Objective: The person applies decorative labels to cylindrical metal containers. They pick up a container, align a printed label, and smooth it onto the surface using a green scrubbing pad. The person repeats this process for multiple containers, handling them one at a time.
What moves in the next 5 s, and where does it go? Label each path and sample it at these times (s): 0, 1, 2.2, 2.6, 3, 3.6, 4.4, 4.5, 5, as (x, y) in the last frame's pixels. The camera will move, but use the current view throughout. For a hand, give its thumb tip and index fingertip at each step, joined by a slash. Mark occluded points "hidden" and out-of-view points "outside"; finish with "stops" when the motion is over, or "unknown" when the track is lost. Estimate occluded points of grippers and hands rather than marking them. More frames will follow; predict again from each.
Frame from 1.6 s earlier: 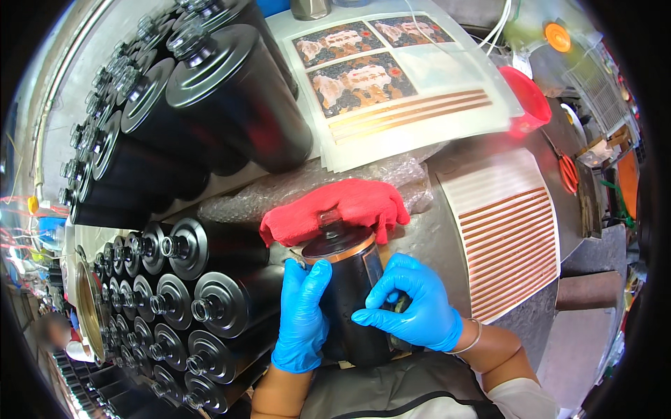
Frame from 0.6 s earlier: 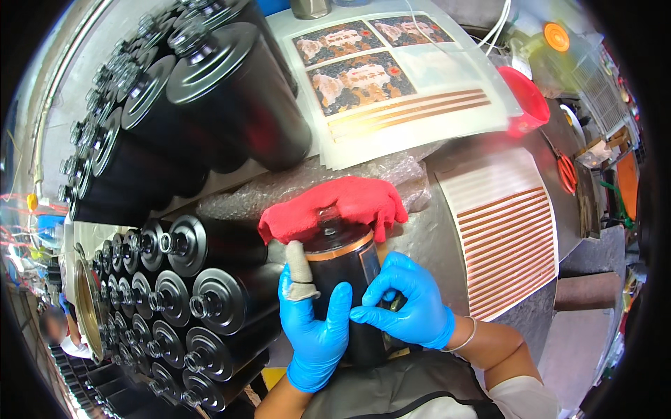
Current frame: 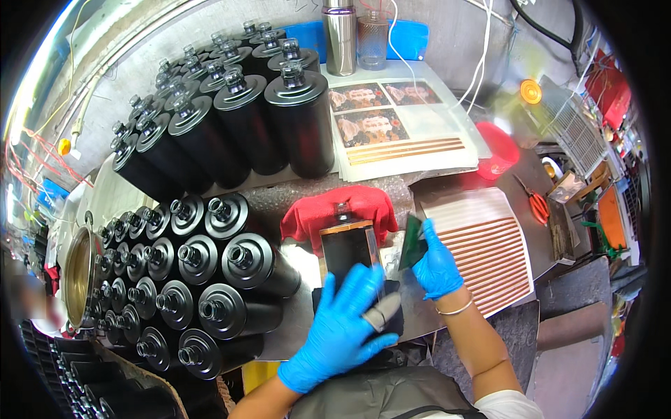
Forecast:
black bottle with copper trim: (350, 262) (343, 278) (355, 276) stops
green scraper pad: (412, 243) (364, 209) (466, 234) (475, 228) (466, 220) (467, 213) (435, 355) (422, 364) (402, 356)
copper decal strip: (472, 224) (472, 224) (472, 224) (472, 224) (459, 221) (456, 221) (375, 342) (363, 350) (357, 333)
left hand: (389, 326)/(399, 293) (351, 333)/(339, 309) (355, 329)/(316, 284) (359, 328)/(323, 284) (358, 328)/(327, 286) (365, 323)/(334, 284) (361, 372)/(312, 314) (375, 388)/(316, 316) (345, 338)/(308, 306)
right hand: (427, 220)/(409, 221) (370, 210)/(376, 203) (456, 205)/(454, 213) (448, 226)/(437, 195) (442, 233)/(425, 212) (439, 228)/(436, 223) (394, 342)/(384, 335) (384, 350)/(376, 344) (378, 334)/(385, 329)

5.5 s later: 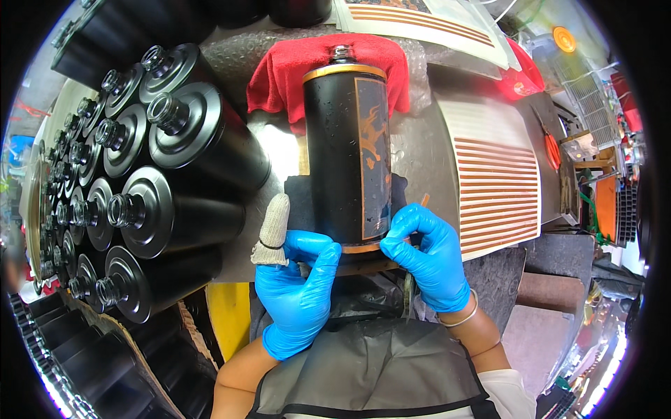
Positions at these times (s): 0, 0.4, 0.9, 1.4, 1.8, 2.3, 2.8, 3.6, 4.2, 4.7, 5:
green scraper pad: (411, 288) (410, 288) (410, 286) (412, 291) (426, 297) (415, 291) (415, 292) (417, 292) (416, 291) (415, 289) (412, 286)
copper decal strip: (362, 248) (359, 248) (359, 249) (359, 248) (359, 248) (370, 247) (373, 246) (374, 246) (364, 245) (379, 246) (362, 246)
left hand: (334, 252)/(280, 199) (324, 248)/(274, 202) (329, 240)/(297, 197) (344, 270)/(316, 225) (359, 252)/(321, 210) (332, 244)/(299, 201) (319, 247)/(306, 233) (336, 242)/(279, 187) (340, 242)/(341, 229) (340, 239)/(274, 187) (314, 246)/(298, 227)
right hand: (380, 248)/(389, 241) (381, 248)/(390, 241) (382, 248)/(391, 239) (377, 244)/(388, 238) (387, 240)/(390, 237) (382, 246)/(392, 238) (384, 239)/(394, 233) (383, 243)/(394, 235) (386, 234)/(394, 229) (382, 241)/(394, 234) (380, 239)/(393, 232)

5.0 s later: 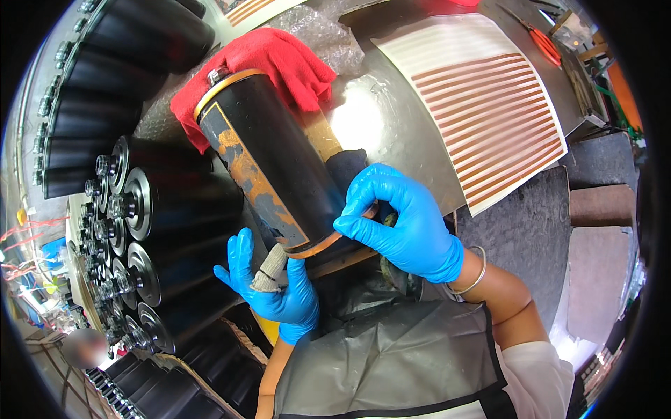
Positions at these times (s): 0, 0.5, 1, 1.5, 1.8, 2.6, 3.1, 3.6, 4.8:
green scraper pad: (394, 273) (397, 274) (402, 275) (396, 274) (398, 275) (399, 277) (400, 278) hidden (393, 255)
copper decal strip: (318, 247) (325, 243) (317, 247) (318, 247) (333, 238) (317, 249) (331, 237) (311, 250) (325, 235)
left hand: (297, 252)/(273, 240) (299, 245)/(270, 243) (322, 229)/(231, 211) (297, 250)/(262, 246) (305, 242)/(276, 239) (302, 251)/(241, 237) (310, 243)/(282, 234) (315, 236)/(220, 208) (318, 252)/(284, 223)
right hand: (343, 231)/(354, 220) (346, 227)/(357, 219) (348, 232)/(358, 219) (343, 232)/(356, 220) (346, 224)/(356, 217) (347, 234)/(352, 223) (348, 227)/(353, 216) (332, 237)/(345, 160) (404, 149)/(358, 156)

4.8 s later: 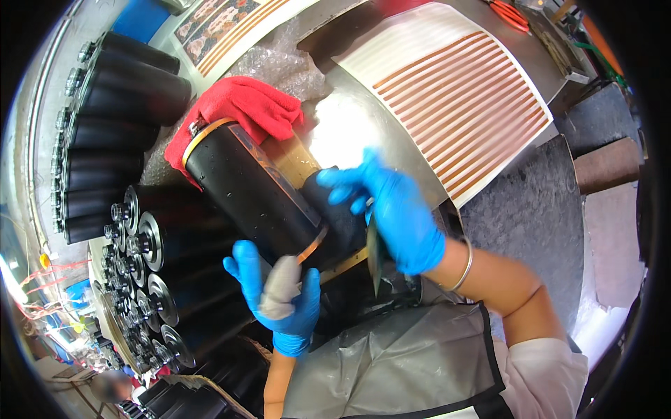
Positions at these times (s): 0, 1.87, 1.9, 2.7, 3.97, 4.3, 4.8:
black bottle with copper trim: (254, 192) (251, 198) (252, 199) (252, 201) (566, 161) (556, 149) hidden
green scraper pad: (375, 257) (341, 251) (340, 252) (252, 102) (585, 171) hidden hidden
copper decal strip: (311, 246) (298, 264) (299, 265) (301, 269) hidden hidden hidden
left hand: (310, 263)/(271, 240) (289, 258)/(244, 245) (287, 260)/(244, 245) (224, 277)/(259, 237) (363, 196)/(353, 168) (325, 199)/(313, 180) (162, 298)/(141, 296)
right hand: (367, 158)/(331, 172) (335, 243)/(346, 227) (335, 242)/(345, 228) (198, 129)/(217, 117) (589, 151)/(590, 159) (585, 142)/(586, 147) unknown

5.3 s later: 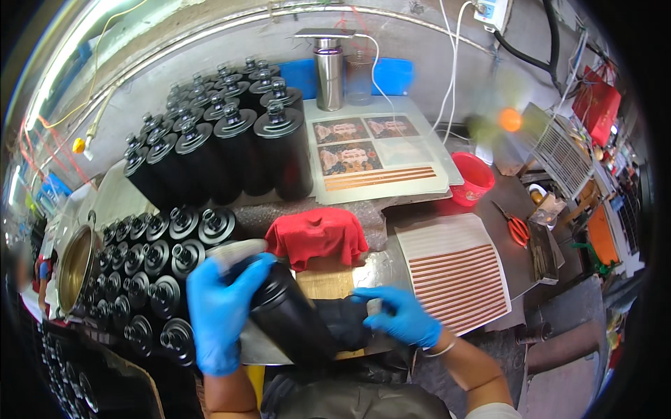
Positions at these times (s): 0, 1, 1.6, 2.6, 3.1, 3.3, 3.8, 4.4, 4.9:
black bottle: (285, 312) (327, 299) (326, 289) (325, 283) stops
green scraper pad: hidden (430, 151) (463, 178) (373, 323) (370, 304) (368, 295) (369, 289) (379, 346) (378, 340)
printed decorative label: (391, 127) (393, 129) (432, 148) (321, 317) (326, 299) (321, 288) stops
left hand: (267, 267)/(259, 244) (331, 315)/(318, 292) (329, 298)/(308, 265) (280, 331)/(290, 311) (313, 278)/(304, 274) (304, 269)/(302, 260) (298, 263)/(299, 256) (310, 305)/(299, 295) (300, 291)/(301, 288)
right hand: (371, 319)/(365, 296) (412, 132)/(427, 136) (466, 141)/(467, 136) (327, 287)/(324, 284) (332, 267)/(333, 266) (331, 256)/(335, 256) (338, 248)/(336, 249) (346, 308)/(347, 311) (348, 310)/(353, 316)

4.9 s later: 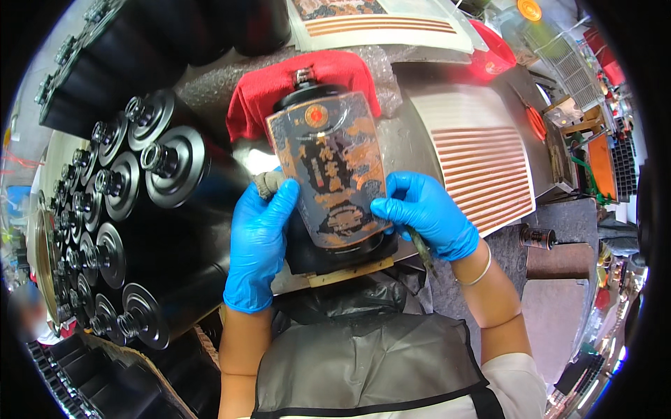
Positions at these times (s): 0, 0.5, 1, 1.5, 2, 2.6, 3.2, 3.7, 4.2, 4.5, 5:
green scraper pad: (420, 248) (423, 256) (419, 254) (420, 251) (395, 191) (403, 191) (393, 165) (364, 218) (353, 196) (348, 185) (385, 245)
printed decorative label: (331, 170) (330, 170) (329, 170) (328, 171) (334, 181) (337, 187) (336, 182) (345, 154) (348, 197) (347, 166) (338, 179)
left hand: (292, 185)/(293, 179) (308, 217)/(299, 184) (304, 216)/(296, 186) (313, 227)/(262, 183) (315, 188)/(303, 141) (315, 193)/(294, 144) (367, 262)/(305, 166) (383, 245)/(310, 162) (375, 247)/(272, 187) (348, 262)/(302, 209) (334, 261)/(314, 197)
right hand: (372, 205)/(377, 212) (379, 211)/(384, 218) (377, 212)/(379, 217) (373, 219)/(379, 214) (343, 126)/(345, 119) (359, 167)/(344, 148) (400, 170)/(392, 164) (356, 195)/(336, 175) (327, 158)/(313, 144) (362, 263)/(344, 254) (411, 252)/(388, 260)

